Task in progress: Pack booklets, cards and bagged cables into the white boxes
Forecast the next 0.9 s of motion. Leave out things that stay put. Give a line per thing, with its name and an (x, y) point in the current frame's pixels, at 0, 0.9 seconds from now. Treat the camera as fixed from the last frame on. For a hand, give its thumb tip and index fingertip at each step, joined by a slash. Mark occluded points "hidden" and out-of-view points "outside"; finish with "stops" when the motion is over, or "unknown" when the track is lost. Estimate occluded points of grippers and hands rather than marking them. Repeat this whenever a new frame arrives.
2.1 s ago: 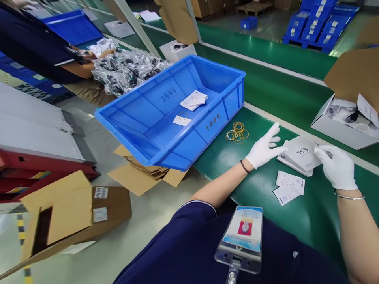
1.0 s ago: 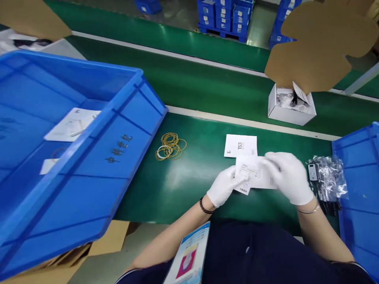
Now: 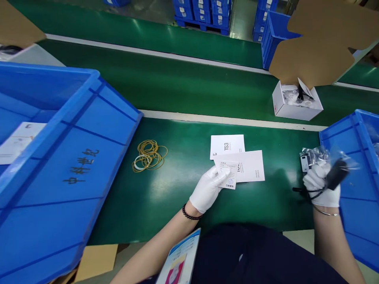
black cable in clear bag: (321, 167) (341, 181)

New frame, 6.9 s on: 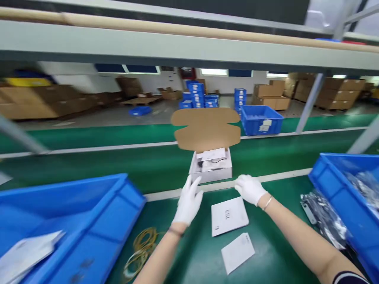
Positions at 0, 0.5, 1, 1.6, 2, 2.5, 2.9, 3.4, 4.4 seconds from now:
white TS3 booklet: (229, 215) (229, 215) (229, 215) (230, 217) (218, 233) (184, 250) (189, 248) (245, 227) (249, 230)
small white printed card: (238, 252) (238, 252) (238, 252) (238, 252) (238, 252) (238, 252) (249, 249) (238, 243) (237, 241)
right hand: (237, 185)/(237, 185) (263, 207)/(262, 204) (270, 214)/(265, 213) (243, 199)/(243, 196) (246, 205)/(246, 199) (254, 249)/(253, 231) (257, 239)/(261, 239) (251, 245)/(255, 250) (330, 204)/(335, 219)

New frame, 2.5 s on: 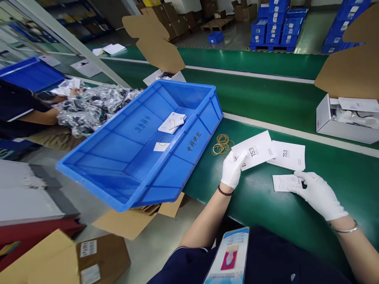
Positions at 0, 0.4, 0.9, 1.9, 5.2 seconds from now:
white TS3 booklet: (253, 151) (257, 153) (321, 165) (314, 170) (248, 118)
small white printed card: (287, 183) (294, 183) (291, 173) (287, 172) hidden
left hand: (248, 153)/(245, 144) (249, 156)/(249, 147) (297, 181)/(296, 168) (287, 175)/(285, 163) (242, 119)/(240, 114)
right hand: (292, 185)/(295, 175) (303, 182)/(304, 184) (300, 181)/(299, 187) outside unknown

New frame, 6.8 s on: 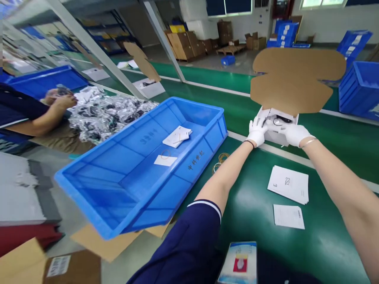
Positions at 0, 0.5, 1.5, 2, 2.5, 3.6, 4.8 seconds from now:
black cable in clear bag: (280, 122) (298, 128) (298, 128) (298, 128) (298, 128) hidden hidden
white TS3 booklet: (288, 183) (308, 177) hidden hidden (275, 175) (271, 165) outside
small white printed card: (289, 216) (289, 216) (289, 216) (289, 216) (289, 216) (289, 216) (298, 226)
left hand: (261, 140)/(269, 130) (267, 162)/(267, 147) unknown
right hand: (279, 141)/(277, 137) (318, 175)/(318, 176) (314, 205)/(310, 205) (312, 205)/(309, 203) (317, 211)/(311, 208) (297, 237)/(294, 224) (313, 255)/(306, 240)

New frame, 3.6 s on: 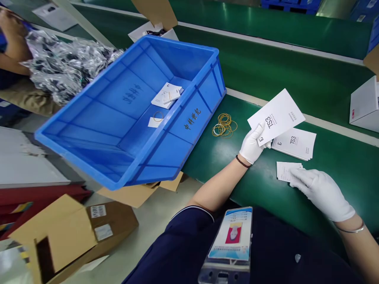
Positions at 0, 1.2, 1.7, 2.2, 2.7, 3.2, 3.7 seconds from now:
white TS3 booklet: (276, 118) (336, 225) (335, 232) (317, 178) (309, 169) (315, 180) (349, 218)
small white printed card: (289, 171) (300, 174) (306, 190) (335, 190) (301, 173) (302, 177) hidden
black cable in clear bag: hidden hidden hidden hidden outside outside (328, 187)
left hand: (263, 123)/(271, 126) (318, 217)/(321, 179) (308, 211)/(308, 218) (311, 187)/(313, 174) (303, 179)/(306, 168) (306, 186)/(311, 181) (343, 215)/(338, 215)
right hand: (293, 183)/(291, 173) (309, 194)/(304, 184) (318, 193)/(316, 194) (338, 179)/(331, 174) outside outside (352, 198)/(348, 183)

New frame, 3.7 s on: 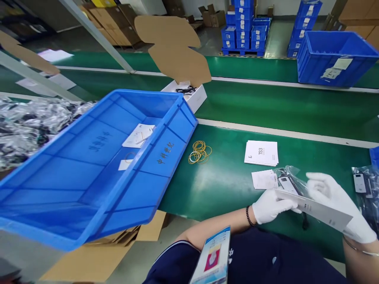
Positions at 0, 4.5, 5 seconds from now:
white TS3 booklet: (311, 208) (279, 83) hidden
black cable in clear bag: (293, 186) (278, 95) hidden
right hand: (309, 189)/(307, 177) (284, 117)/(281, 121) (189, 171)/(189, 165)

